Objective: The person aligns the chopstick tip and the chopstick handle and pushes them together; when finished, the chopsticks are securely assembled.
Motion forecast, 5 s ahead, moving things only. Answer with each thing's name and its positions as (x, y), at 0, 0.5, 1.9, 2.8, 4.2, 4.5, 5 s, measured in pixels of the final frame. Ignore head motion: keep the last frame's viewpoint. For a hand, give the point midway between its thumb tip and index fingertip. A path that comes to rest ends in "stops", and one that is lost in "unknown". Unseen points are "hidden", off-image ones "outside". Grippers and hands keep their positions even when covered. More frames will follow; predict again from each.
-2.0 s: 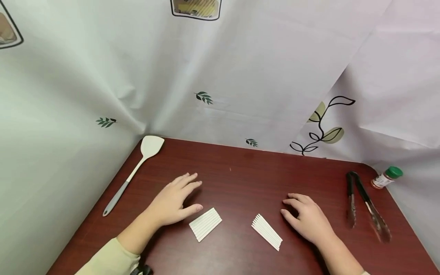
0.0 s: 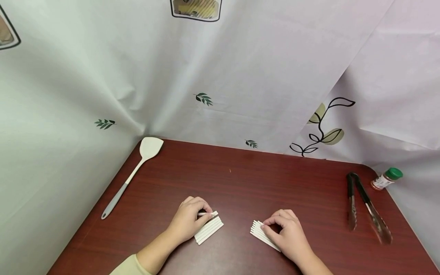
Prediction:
white chopstick handle: (205, 215) (203, 210) (222, 218) (224, 224) (224, 226) stops
white chopstick tip: (266, 226) (269, 221) (243, 220) (244, 225) (244, 229) stops
left hand: (208, 217) (208, 212) (227, 222) (229, 230) (230, 232) stops
right hand: (261, 230) (262, 223) (236, 227) (235, 229) (235, 232) stops

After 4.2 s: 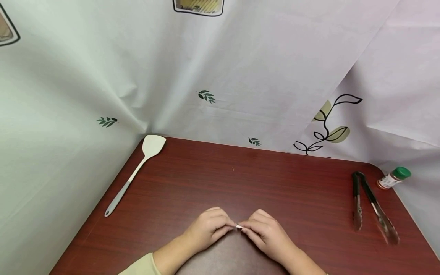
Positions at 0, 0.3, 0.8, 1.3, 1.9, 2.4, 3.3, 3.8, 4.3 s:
white chopstick handle: (227, 225) (227, 226) (227, 228) (228, 223) (234, 229) (235, 223) (214, 193) stops
white chopstick tip: (247, 228) (247, 229) (247, 230) (251, 223) (256, 207) (243, 192) (220, 169) (216, 171) (214, 173)
left hand: (232, 231) (233, 232) (234, 234) (232, 228) (236, 238) (235, 235) (213, 202) stops
right hand: (237, 232) (237, 232) (237, 233) (241, 226) (255, 203) (242, 186) (216, 167) (213, 171) (209, 170)

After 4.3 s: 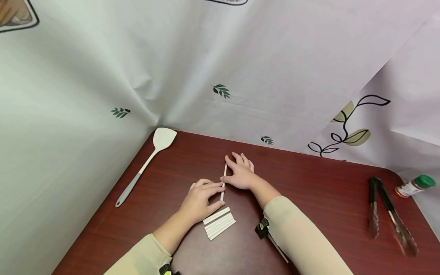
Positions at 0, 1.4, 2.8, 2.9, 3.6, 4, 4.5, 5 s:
white chopstick handle: (223, 192) (212, 186) stops
white chopstick tip: (225, 171) (217, 164) stops
left hand: (222, 198) (208, 191) (223, 214) (223, 214) (226, 219) (226, 220) (226, 221) (223, 218)
right hand: (220, 167) (214, 162) (280, 192) (280, 199) (266, 232) (265, 234) (267, 236) (270, 231)

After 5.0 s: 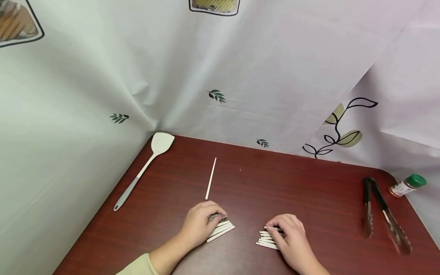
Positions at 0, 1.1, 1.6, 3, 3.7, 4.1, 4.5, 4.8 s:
white chopstick handle: (217, 216) (232, 235) (236, 239) (235, 242) (237, 243) (237, 244) (237, 243) (238, 235)
white chopstick tip: (274, 228) (264, 237) (259, 242) (257, 244) (258, 245) (258, 246) (260, 247) (267, 236)
left hand: (220, 219) (237, 241) (241, 245) (241, 248) (243, 249) (242, 251) (245, 243) (240, 237)
right hand: (266, 231) (255, 240) (250, 246) (249, 249) (249, 250) (249, 251) (250, 251) (261, 236)

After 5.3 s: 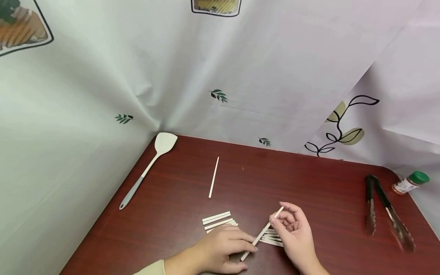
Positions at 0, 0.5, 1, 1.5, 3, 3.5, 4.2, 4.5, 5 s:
white chopstick handle: (252, 246) (247, 228) (232, 194) (223, 186) stops
white chopstick tip: (274, 218) (261, 199) (245, 171) (233, 164) (223, 168) stops
left hand: (250, 262) (246, 245) (231, 213) (224, 199) (218, 197) (218, 197) (220, 198) (220, 197) (228, 211)
right hand: (275, 215) (259, 198) (242, 171) (229, 163) (218, 169) (219, 168) (241, 154) (260, 163) (279, 186)

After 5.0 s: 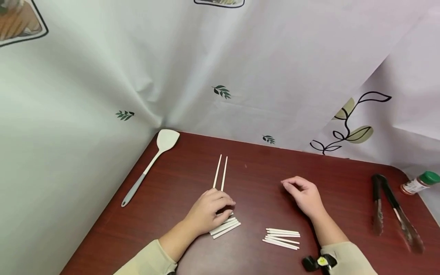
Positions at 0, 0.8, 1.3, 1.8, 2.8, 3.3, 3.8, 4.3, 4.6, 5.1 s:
white chopstick handle: hidden hidden (225, 219) (225, 220) (222, 213) (235, 228) (241, 238) (244, 241) stops
white chopstick tip: hidden (282, 231) (280, 232) (281, 230) (284, 226) (279, 235) (271, 240) (268, 245) stops
left hand: (230, 210) (231, 220) (230, 222) (231, 222) (229, 216) (240, 234) (246, 246) (248, 249) stops
right hand: (284, 186) (277, 232) (274, 238) (276, 235) (276, 228) (268, 238) (261, 248) (259, 250) stops

